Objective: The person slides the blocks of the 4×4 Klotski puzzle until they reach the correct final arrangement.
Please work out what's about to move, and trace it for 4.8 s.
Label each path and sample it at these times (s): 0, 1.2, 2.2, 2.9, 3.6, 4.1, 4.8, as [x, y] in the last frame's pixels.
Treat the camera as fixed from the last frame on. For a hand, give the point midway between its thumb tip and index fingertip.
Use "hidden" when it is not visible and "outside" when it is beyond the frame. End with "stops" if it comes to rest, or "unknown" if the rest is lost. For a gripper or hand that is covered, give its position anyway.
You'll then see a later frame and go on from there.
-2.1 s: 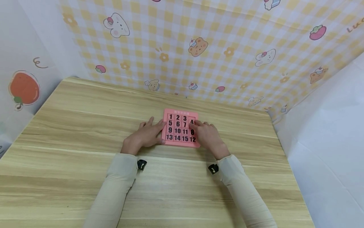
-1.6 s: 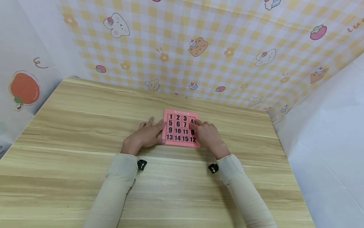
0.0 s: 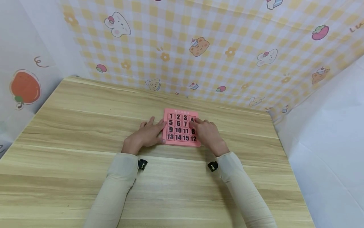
right hand: [191, 125] [190, 124] [191, 123] [192, 126] [192, 134] stops

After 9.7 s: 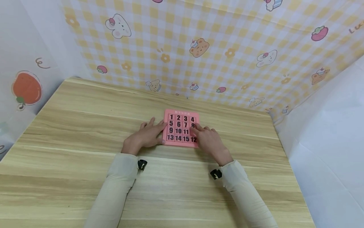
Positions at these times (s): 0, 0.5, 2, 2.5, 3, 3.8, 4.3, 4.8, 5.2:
right hand: [192, 132] [191, 134] [193, 146] [193, 146] [193, 145] [192, 143] stops

